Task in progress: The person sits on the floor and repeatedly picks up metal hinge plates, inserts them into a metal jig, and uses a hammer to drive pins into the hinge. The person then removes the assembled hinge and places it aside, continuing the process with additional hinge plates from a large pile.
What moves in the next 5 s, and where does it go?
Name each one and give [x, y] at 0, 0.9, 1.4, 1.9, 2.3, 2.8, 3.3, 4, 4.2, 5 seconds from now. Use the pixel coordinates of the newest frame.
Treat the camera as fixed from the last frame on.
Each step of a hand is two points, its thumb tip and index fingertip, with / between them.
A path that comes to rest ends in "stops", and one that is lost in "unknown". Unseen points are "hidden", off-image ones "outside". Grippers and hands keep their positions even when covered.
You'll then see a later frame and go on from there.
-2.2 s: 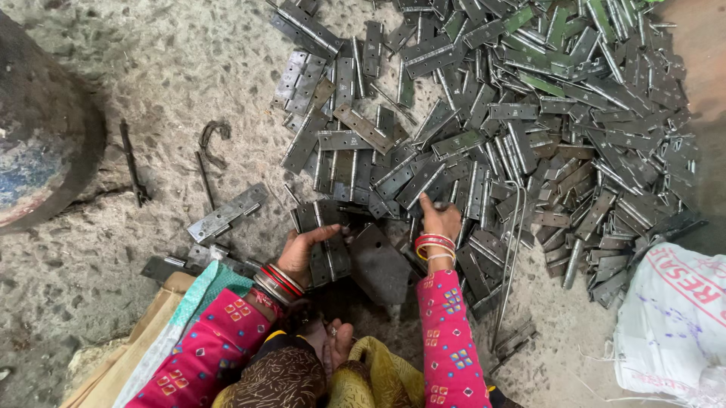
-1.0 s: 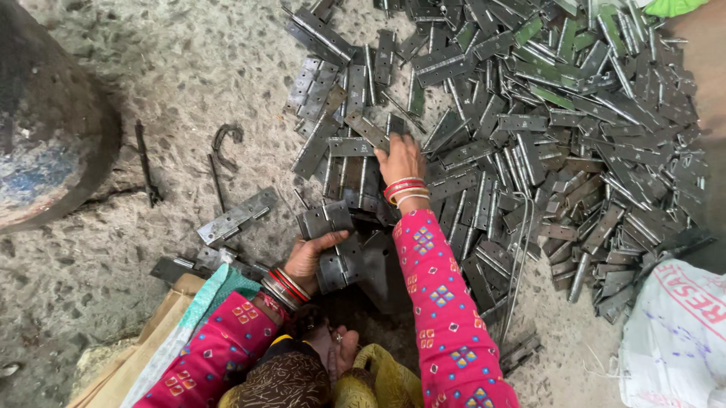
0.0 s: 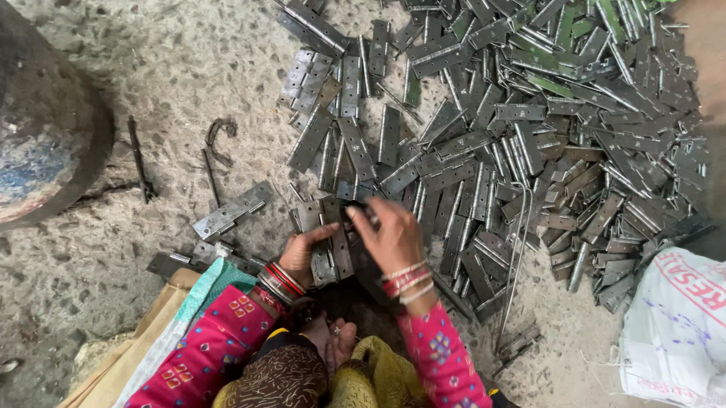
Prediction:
large steel bolt hammer: [451, 297] [451, 297] [432, 277] [444, 271] [499, 260] [495, 293] [476, 305] [462, 293] [462, 288] [431, 283]
bunch of steel hinges: [324, 239] [324, 234] [337, 240] [414, 282] [407, 278] [405, 275] [403, 278] [406, 279] [398, 259] hidden
folded steel hinge: [356, 150] [354, 181] hidden hidden hidden hidden hidden hidden hidden hidden
left hand: [331, 229]/[339, 225] [312, 211]/[339, 218] [349, 243]/[346, 230] [414, 293]/[423, 261] [413, 291]/[414, 260] [413, 290]/[413, 258] [411, 293]/[413, 256] [409, 294]/[413, 260] [410, 283]/[404, 253] unknown
right hand: [348, 210]/[365, 197] [366, 208]/[370, 206] [447, 309]/[454, 291] [444, 304]/[463, 291] [482, 307]/[473, 305] [475, 337]/[465, 333] [455, 340]/[451, 346] [450, 302]/[463, 300] [447, 300]/[461, 294] [431, 279]/[439, 273]

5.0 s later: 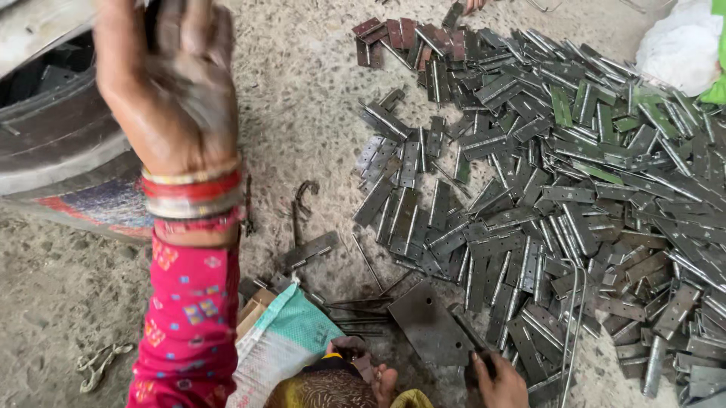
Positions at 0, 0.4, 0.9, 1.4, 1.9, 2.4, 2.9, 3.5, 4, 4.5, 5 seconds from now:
large steel bolt hammer: [472, 335] [477, 318] stops
bunch of steel hinges: hidden hidden hidden [450, 311] [429, 308] [396, 286] [373, 276] [387, 281] [376, 274] [380, 278] [369, 275]
folded steel hinge: [427, 239] [427, 239] [427, 239] [427, 239] [427, 239] [427, 239] [427, 239] [427, 239] [425, 240] [417, 259] hidden
left hand: [140, 31]/outside [393, 227]/[401, 219] [381, 254]/[387, 249] [398, 274]/[401, 271] [416, 300]/[415, 299] [404, 280]/[415, 278] [385, 267]/[387, 265] [399, 271]/[408, 269] [389, 268]/[391, 267] [390, 277]/[392, 271] [377, 265]/[381, 264]
right hand: [477, 355]/[485, 352] [485, 347]/[499, 350] [425, 268]/[443, 254] [458, 311]/[450, 316] [427, 326]/[422, 320] [438, 293]/[443, 296] [437, 285]/[442, 271] [444, 260]/[443, 264] [432, 255]/[438, 257] [411, 252]/[423, 257] [411, 233]/[420, 233]

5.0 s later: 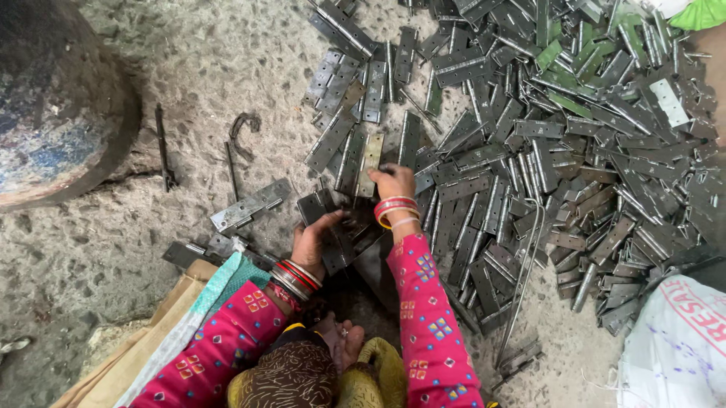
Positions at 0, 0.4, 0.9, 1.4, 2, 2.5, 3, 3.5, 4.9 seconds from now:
large steel bolt hammer: [462, 311] [462, 311] [462, 311] [462, 311] [462, 311] [462, 311] [464, 293] [477, 291] [520, 326]
bunch of steel hinges: [326, 229] [324, 232] [329, 227] [321, 230] [319, 230] [333, 238] [398, 251] [420, 292] [411, 290]
olive-brown steel hinge: [370, 164] [410, 221] [405, 235] hidden hidden hidden hidden hidden hidden
left hand: [335, 217]/[339, 214] [330, 216]/[330, 213] [335, 211]/[339, 213] [336, 218]/[341, 214] [331, 219]/[332, 216] [346, 226]/[354, 220] [414, 278]/[408, 251] [427, 305]/[432, 272] [423, 301]/[421, 264]
right hand: [369, 171]/[379, 169] [416, 246]/[425, 222] [406, 250]/[410, 242] [366, 181]/[374, 181] [360, 172]/[376, 170] [404, 236]/[409, 236] [459, 320]/[471, 303] [452, 309]/[471, 299] [477, 367]/[491, 344]

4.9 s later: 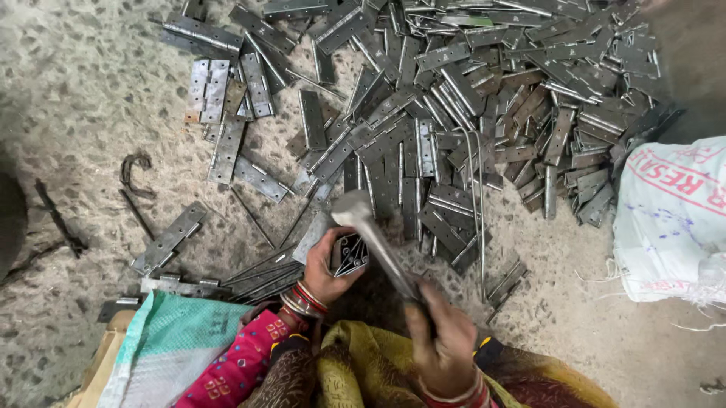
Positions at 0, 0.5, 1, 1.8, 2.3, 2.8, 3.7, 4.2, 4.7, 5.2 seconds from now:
large steel bolt hammer: [382, 254] [373, 259] [385, 254] [371, 236] [386, 233] [370, 241] [279, 242] stops
bunch of steel hinges: [349, 254] [344, 255] [345, 251] [350, 248] [339, 240] [172, 185] hidden hidden hidden hidden
bunch of steel hinges: hidden hidden hidden hidden hidden hidden hidden [264, 172] [303, 218] [257, 208]
left hand: [364, 260]/[352, 226] [362, 260]/[353, 229] [362, 260]/[351, 227] [364, 260]/[355, 228] [356, 252]/[348, 225] [154, 153]/[172, 139] [192, 173]/[197, 162] [210, 178]/[213, 168] [281, 200]/[289, 194] [256, 192]/[275, 185]
right hand: [412, 306]/[420, 280] [401, 306]/[407, 285] [413, 303]/[416, 278] [396, 269]/[401, 258] [411, 256]/[417, 245] [404, 242]/[414, 228] [289, 178]/[302, 161] [269, 194]/[288, 180] [326, 217]/[319, 219] [335, 160]/[342, 168]

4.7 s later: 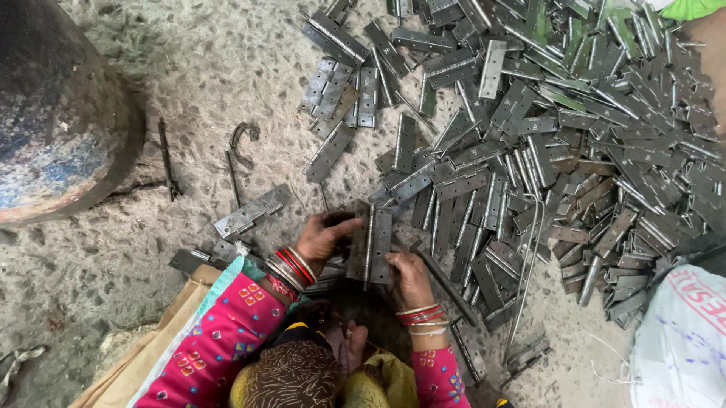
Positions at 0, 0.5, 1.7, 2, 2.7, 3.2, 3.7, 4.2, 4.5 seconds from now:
bunch of steel hinges: [370, 244] [340, 226] [326, 227] [323, 229] [324, 228] [301, 216] [306, 217] [319, 226] [320, 226]
grey steel hinge: [329, 152] [329, 152] [329, 152] [329, 152] [329, 152] [317, 152] [355, 153] hidden hidden
left hand: [359, 223]/[363, 218] [346, 211]/[361, 209] [335, 225]/[330, 217] [328, 223]/[317, 221] [335, 215]/[335, 208] [317, 214]/[315, 209] [319, 204]/[317, 203] [329, 213]/[330, 209] [329, 210]/[328, 210]
right hand: [392, 250]/[381, 248] [414, 199]/[415, 207] [399, 163]/[412, 163] [387, 157]/[408, 150] [388, 196]/[389, 203] [310, 157]/[351, 143] [362, 160]/[368, 157] [392, 157]/[408, 160] [386, 154]/[424, 149]

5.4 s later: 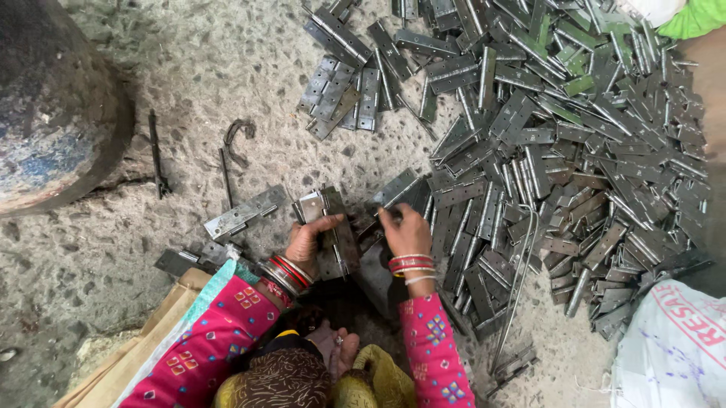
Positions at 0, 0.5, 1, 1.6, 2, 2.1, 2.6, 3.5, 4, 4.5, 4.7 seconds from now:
large steel bolt hammer: [458, 316] hidden hidden [466, 292] [497, 296] [509, 300] [530, 332] [606, 348] [608, 336] [555, 344] [611, 339]
bunch of steel hinges: [328, 231] [328, 231] [339, 234] [400, 254] [427, 292] [425, 292] [415, 282] [408, 278] [406, 278] [414, 286] [410, 288]
left hand: [335, 219]/[342, 216] [336, 211]/[338, 211] [341, 219]/[347, 213] [417, 280]/[414, 247] [427, 308]/[439, 270] [427, 306]/[438, 268] [423, 306]/[428, 264] [416, 300]/[422, 267] [417, 295]/[419, 263] [420, 306]/[427, 269] [418, 302]/[424, 268]
right hand: [378, 207]/[394, 208] [401, 191]/[401, 198] [386, 243]/[390, 239] [453, 321]/[468, 307] [456, 309]/[473, 298] [464, 312]/[473, 304] [441, 338]/[440, 343] [451, 338]/[455, 348] [457, 323]/[458, 332] [433, 337]/[441, 351] [462, 327]/[465, 333]

